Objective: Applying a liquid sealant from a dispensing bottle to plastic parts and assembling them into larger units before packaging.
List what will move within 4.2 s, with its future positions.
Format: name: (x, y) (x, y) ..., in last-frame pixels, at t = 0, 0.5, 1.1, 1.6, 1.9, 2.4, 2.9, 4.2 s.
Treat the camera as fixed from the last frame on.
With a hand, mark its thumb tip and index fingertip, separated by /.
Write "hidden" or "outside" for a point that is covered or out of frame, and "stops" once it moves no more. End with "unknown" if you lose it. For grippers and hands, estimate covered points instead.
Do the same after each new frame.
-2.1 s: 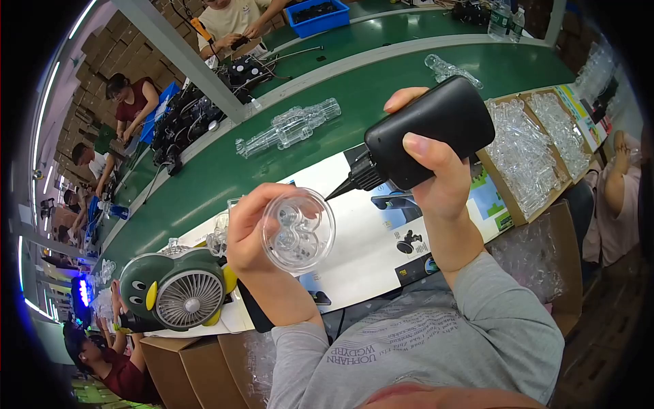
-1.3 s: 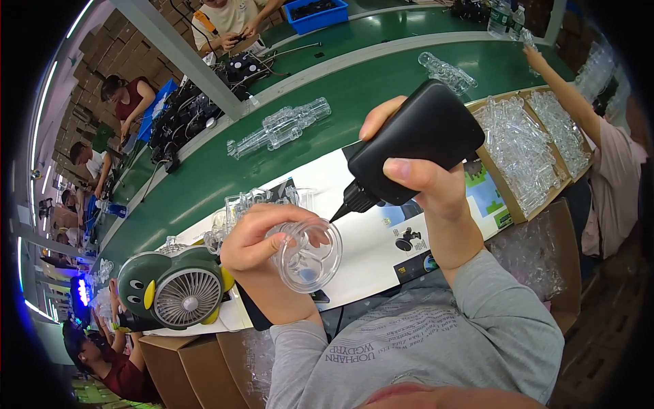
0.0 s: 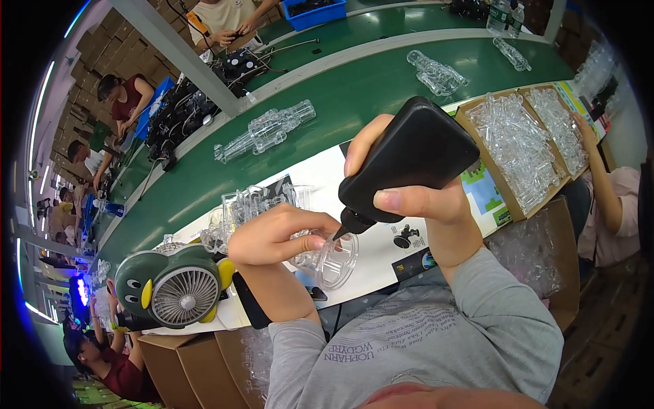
black dispensing bottle: (407, 161) (406, 163) (407, 117) (347, 157) stops
clear flanged plastic tube: (325, 260) (325, 260) (289, 236) (228, 204) (287, 162) (427, 67) (430, 72) (318, 189)
clear plastic body with side tubes: (437, 75) (437, 75) (437, 75) (437, 75) (437, 75) (437, 75) (417, 74) (208, 197)
left hand: (324, 245)/(336, 232) (325, 246)/(336, 233) (274, 225)/(298, 211) (200, 199)/(212, 172) (272, 157)/(261, 132) (291, 150)/(272, 117) (258, 157)/(248, 125) (142, 225)/(150, 189)
right hand: (385, 206)/(370, 148) (386, 210)/(369, 152) (383, 129)/(377, 83) (357, 155)/(340, 152) (332, 180)/(313, 133) (412, 63)/(414, 64) (421, 59)/(415, 62) (324, 195)/(300, 172)

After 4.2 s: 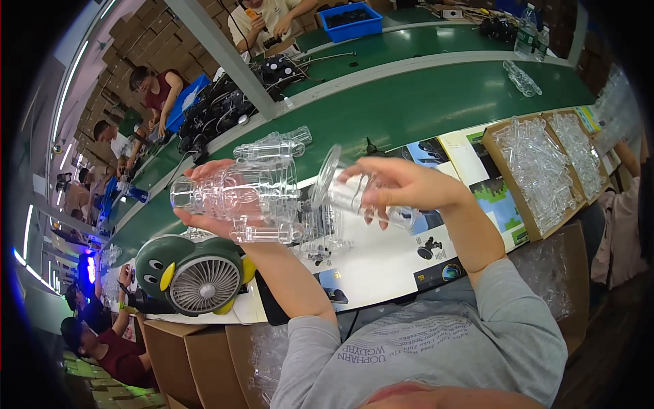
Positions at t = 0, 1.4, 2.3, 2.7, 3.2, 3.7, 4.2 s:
clear flanged plastic tube: (358, 191) (347, 217) (336, 256) (348, 256) (366, 227) (364, 156) (429, 106)
clear plastic body with side tubes: (243, 191) (258, 226) (263, 302) (268, 304) (260, 287) (289, 147) (388, 104)
left hand: (177, 208)/(189, 175) (171, 268)/(175, 193) (223, 387)/(161, 312) (230, 395)/(169, 322) (210, 379)/(158, 291) (191, 221)/(170, 177) (161, 249)/(147, 222)
right hand: (364, 197)/(340, 175) (352, 257)/(329, 204) (347, 259)/(334, 226) (351, 259)/(337, 228) (348, 251)/(331, 222) (360, 183)/(351, 149) (429, 116)/(425, 99)

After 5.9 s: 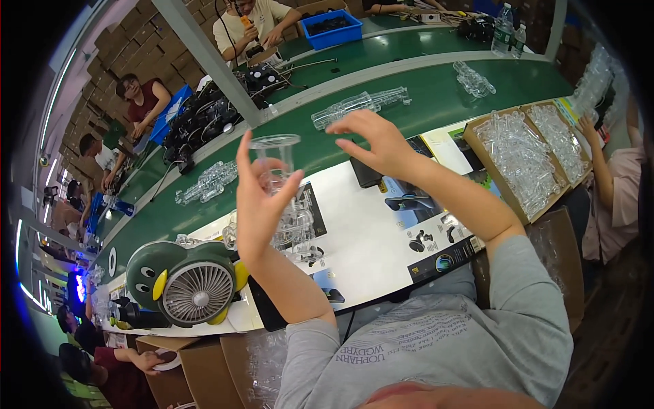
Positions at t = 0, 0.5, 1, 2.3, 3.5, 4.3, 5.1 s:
black dispensing bottle: (366, 173) (366, 172) (396, 102) (442, 121) (425, 146) stops
clear flanged plastic tube: (276, 169) (270, 174) (259, 160) (301, 129) (329, 115) (281, 129) (323, 120)
left hand: (301, 175)/(254, 134) (300, 181)/(253, 140) (290, 163)/(260, 143) (335, 154)/(292, 130) (332, 153)/(287, 133) (328, 153)/(282, 132) (323, 157)/(280, 134)
right hand: (345, 143)/(334, 131) (364, 171)/(354, 175) (376, 121)/(404, 81) (449, 112)/(440, 85) (407, 149)/(417, 111) (411, 144)/(418, 105) (407, 148)/(412, 111)

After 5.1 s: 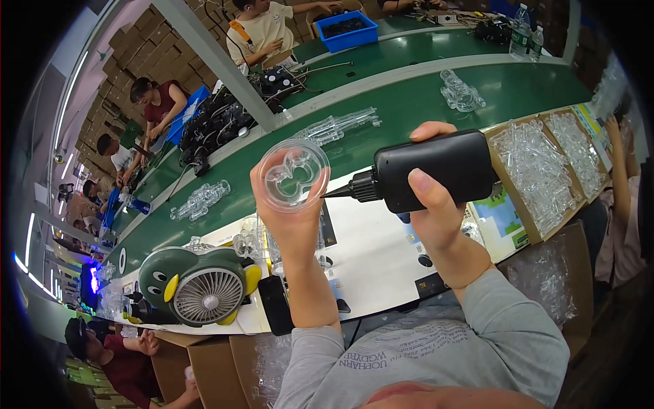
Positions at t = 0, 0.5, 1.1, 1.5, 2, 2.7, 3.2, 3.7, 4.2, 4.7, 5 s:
black dispensing bottle: (429, 172) (436, 169) (440, 164) (441, 156) (437, 155) (439, 152) (442, 150) (441, 149) (436, 152) stops
clear flanged plastic tube: (293, 177) (293, 179) (293, 185) (299, 182) (297, 185) (302, 183) (305, 184) (299, 181) (295, 179) (296, 195) (299, 200)
left hand: (329, 173)/(284, 151) (328, 173)/(282, 153) (330, 175)/(278, 162) (328, 179)/(286, 160) (328, 183)/(280, 156) (326, 187)/(292, 150) (324, 187)/(291, 153) (309, 193)/(283, 165) (289, 187)/(268, 157) (285, 197)/(276, 161) (284, 201)/(278, 165)
right hand: (410, 175)/(418, 131) (415, 169)/(423, 130) (422, 165)/(432, 125) (425, 153)/(433, 117) (419, 155)/(426, 120) (418, 151)/(425, 119) (423, 151)/(430, 117) (422, 150)/(429, 115) (416, 153)/(418, 120) (420, 155)/(413, 117) (422, 152)/(416, 115)

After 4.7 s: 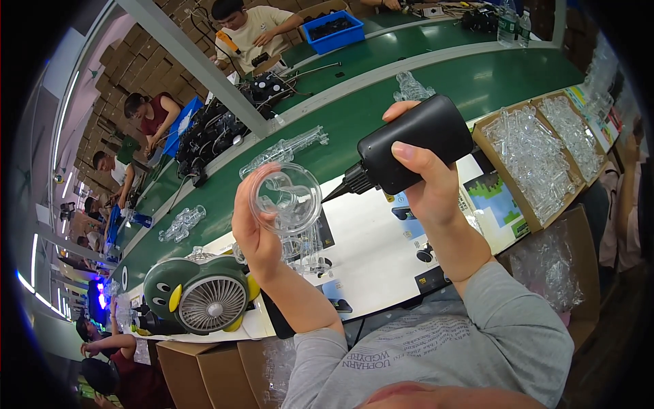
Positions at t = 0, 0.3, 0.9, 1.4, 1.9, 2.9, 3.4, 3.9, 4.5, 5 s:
black dispensing bottle: (411, 146) (415, 143) (421, 139) (360, 146) (354, 190) stops
clear flanged plastic tube: (285, 200) (288, 205) (297, 210) (244, 178) (276, 169) (402, 96) (326, 183) (334, 196) (324, 211) (326, 214)
clear plastic body with side tubes: (413, 89) (413, 89) (413, 89) (413, 89) (413, 89) (386, 96) (270, 161) (224, 216) (224, 225) (228, 224)
left hand: (274, 203)/(264, 169) (273, 208)/(267, 173) (281, 216)/(278, 174) (235, 181)/(216, 163) (272, 173)/(249, 154) (305, 159)/(291, 137) (230, 171)/(249, 150) (176, 235)/(185, 205) (175, 256)/(179, 210) (173, 256)/(177, 210)
right hand: (402, 152)/(393, 115) (403, 149)/(397, 112) (408, 141)/(403, 106) (346, 154)/(345, 130) (351, 190)/(331, 165) (397, 90)/(391, 93) (330, 202)/(310, 173) (351, 218)/(333, 171) (339, 232)/(319, 187) (339, 232)/(319, 188)

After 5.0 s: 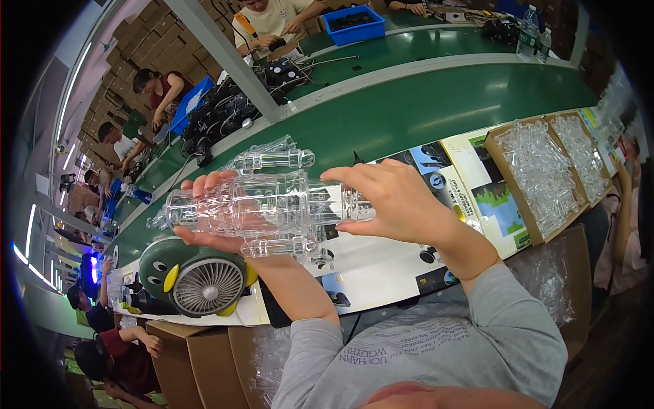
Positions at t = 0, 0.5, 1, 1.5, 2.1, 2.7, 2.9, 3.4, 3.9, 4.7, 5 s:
clear flanged plastic tube: (337, 204) (334, 210) (327, 246) (324, 289) (334, 286) (336, 287) (343, 255) (282, 177) (399, 112) (445, 91) (444, 97)
clear plastic body with side tubes: (245, 204) (238, 217) (238, 297) (259, 342) (270, 346) (261, 353) (239, 329) (211, 263) (325, 194) (402, 102) (402, 105)
left hand: (174, 235)/(182, 188) (171, 253)/(178, 204) (198, 367)/(162, 302) outside/(197, 380) outside/(212, 395) outside/(202, 392) (238, 408)/(191, 347) (324, 243)/(246, 194) (379, 193)/(328, 142) (173, 273)/(149, 252) (171, 274)/(150, 252)
right hand: (347, 225)/(332, 178) (341, 228)/(320, 183) (331, 256)/(310, 228) (328, 289)/(306, 276) (348, 281)/(317, 274) (344, 281)/(320, 271) (351, 259)/(326, 237) (381, 178)/(360, 119) (343, 199)/(339, 145) (391, 108)/(377, 98) (385, 111)/(377, 102)

